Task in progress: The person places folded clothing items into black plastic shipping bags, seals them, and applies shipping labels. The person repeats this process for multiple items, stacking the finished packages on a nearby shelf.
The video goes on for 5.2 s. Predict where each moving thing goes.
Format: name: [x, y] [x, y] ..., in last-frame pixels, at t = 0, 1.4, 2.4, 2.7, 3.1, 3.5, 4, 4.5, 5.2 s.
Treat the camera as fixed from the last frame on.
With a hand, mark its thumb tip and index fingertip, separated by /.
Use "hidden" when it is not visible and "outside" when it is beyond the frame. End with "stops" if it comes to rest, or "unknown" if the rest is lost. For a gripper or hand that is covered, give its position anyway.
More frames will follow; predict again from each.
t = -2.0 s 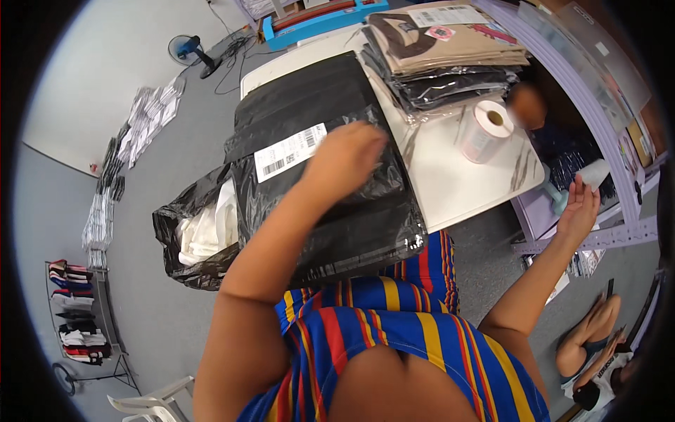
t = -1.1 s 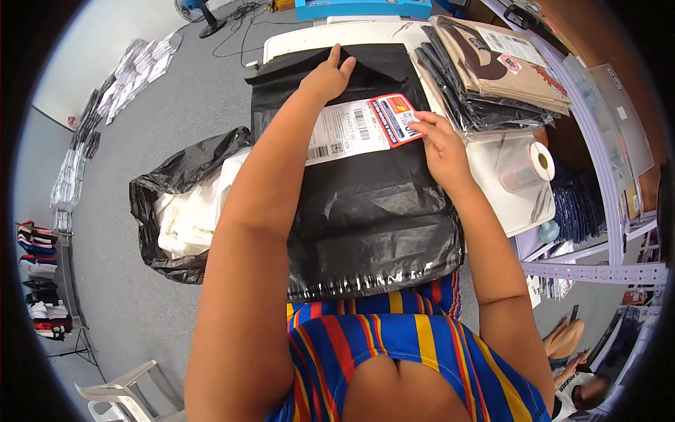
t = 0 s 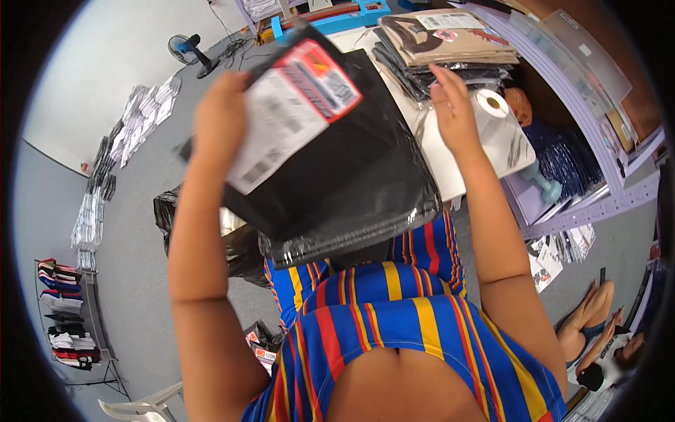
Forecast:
black plastic mailer bag: [369, 179] [369, 179] [369, 179] [333, 123] [314, 137] [317, 137] [303, 136] [328, 161] [341, 260]
beige T-shirt in clear wrap: [445, 40] [445, 40] [445, 37] outside [529, 34] [312, 318] [352, 255] [364, 268] [349, 289]
white barcode shipping label: [449, 21] [434, 19] [457, 165] stops
left hand: [234, 85]/[241, 78] [332, 186]/[331, 162] [287, 226]/[284, 209] [289, 219]/[288, 207] [295, 213]/[294, 206] [294, 202]/[273, 193] [274, 210]/[258, 189] [292, 263]/[279, 244] [239, 309]/[239, 282]
right hand: [432, 88]/[433, 69] [460, 11]/[456, 8] [471, 59]/[455, 45] [514, 0]/outside [526, 79]/[542, 51] [401, 301]/[371, 313] [428, 244]/[397, 250] [447, 210]/[451, 203] [512, 248]/[488, 219]

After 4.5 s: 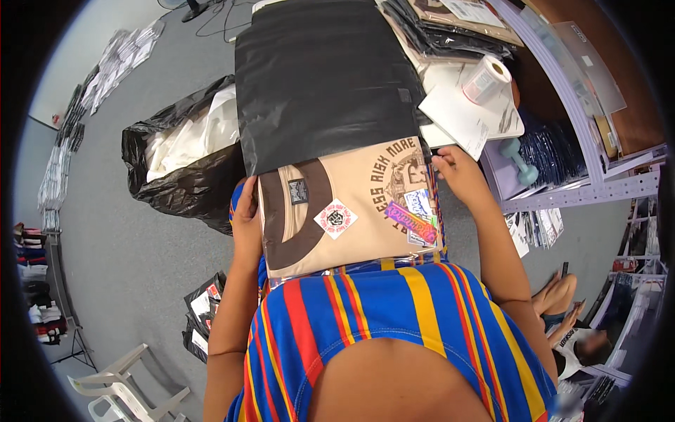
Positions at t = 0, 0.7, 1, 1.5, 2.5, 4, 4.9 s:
black plastic mailer bag: [325, 90] [345, 175] [321, 66] outside [349, 102] [324, 92] [324, 92]
clear adhesive liner strip: hidden hidden hidden hidden [304, 191] [311, 134] hidden
left hand: [269, 198]/[256, 176] [212, 238]/[214, 205] unknown
right hand: [437, 159]/[441, 154] [511, 194]/[488, 164] unknown

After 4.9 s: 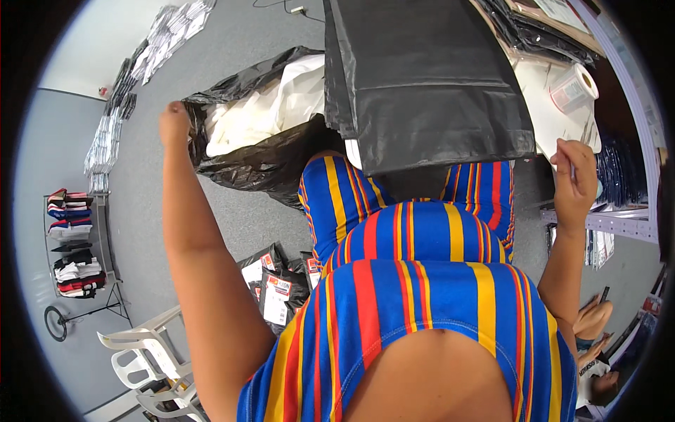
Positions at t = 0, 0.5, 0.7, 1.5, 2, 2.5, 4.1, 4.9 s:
black plastic mailer bag: [432, 84] [432, 84] [432, 84] [447, 95] [468, 103] [459, 100] [438, 75] [438, 75]
white barcode shipping label: [545, 127] [545, 127] [545, 127] [545, 127] [545, 127] [545, 127] [516, 161] [429, 199]
left hand: [180, 105]/[178, 108] [181, 167]/[176, 165] [187, 198]/[185, 192] [340, 161]/[354, 144] [342, 173]/[360, 163] [336, 173]/[356, 161] [469, 156]/[472, 150] [415, 175]/[407, 168]
right hand: [558, 154]/[558, 142] [560, 163]/[557, 151] [554, 151]/[549, 138] [535, 155]/[538, 128] [528, 166]/[535, 139] [523, 153]/[527, 128] [546, 196]/[539, 177] [447, 182]/[449, 164]

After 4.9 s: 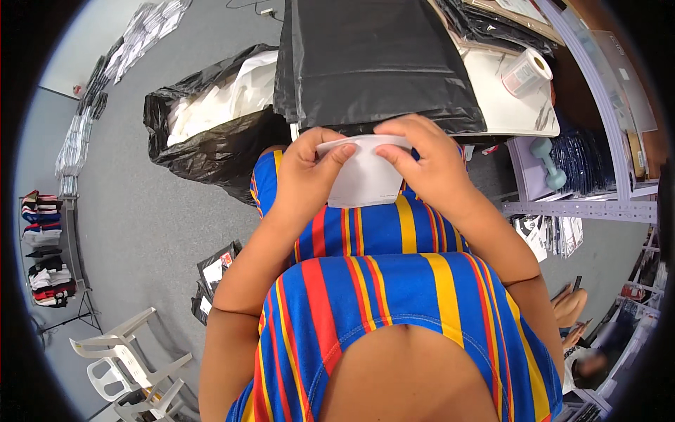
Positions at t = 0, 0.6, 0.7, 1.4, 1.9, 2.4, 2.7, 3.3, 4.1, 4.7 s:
black plastic mailer bag: [380, 63] [380, 63] [380, 63] [380, 63] [380, 63] [380, 63] [380, 63] [363, 58] [379, 51] [364, 58]
white barcode shipping label: [365, 169] [279, 202] [256, 208] [289, 230] [310, 212] [295, 213] [402, 36] [417, 18] outside [353, 28]
white packing list label: hidden [377, 118] [465, 70] [393, 104] [396, 103] [396, 103] [396, 103] [396, 103] hidden hidden
white label backing paper: hidden [321, 148] [308, 133] [296, 198] [310, 158] [296, 179] [202, 252] hidden hidden hidden
left hand: [351, 148]/[344, 144] [300, 160]/[275, 162] [263, 181]/[257, 185] [297, 205]/[304, 192] [348, 177]/[335, 163] [314, 191]/[309, 181] [200, 260]/[192, 254] [373, 148]/[381, 122] [345, 18]/[339, 18] [304, 35]/[303, 27]
right hand: [383, 152]/[383, 134] [431, 101]/[437, 103] [507, 75]/[507, 77] [422, 110]/[436, 94] [338, 194]/[330, 150] [337, 188]/[346, 174] [442, 55]/[441, 61] [460, 57]/[453, 47] outside [382, 22]/[388, 24]

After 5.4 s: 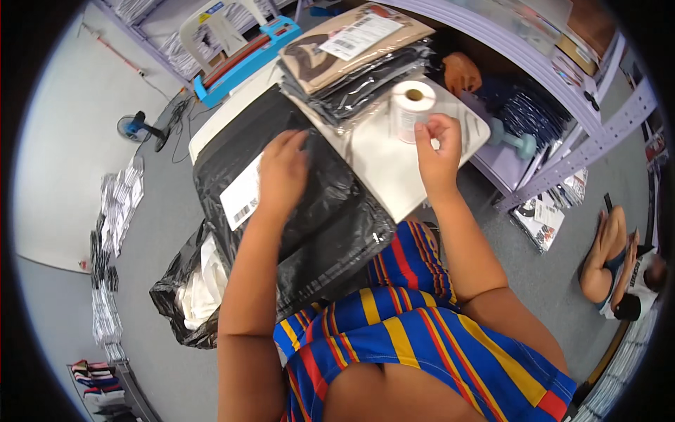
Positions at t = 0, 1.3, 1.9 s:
left hand: [302, 155]/[303, 137] [399, 125]/[399, 107] [286, 128]/[293, 104]
right hand: [414, 128]/[429, 113] [420, 124]/[420, 115] [410, 120]/[402, 101]

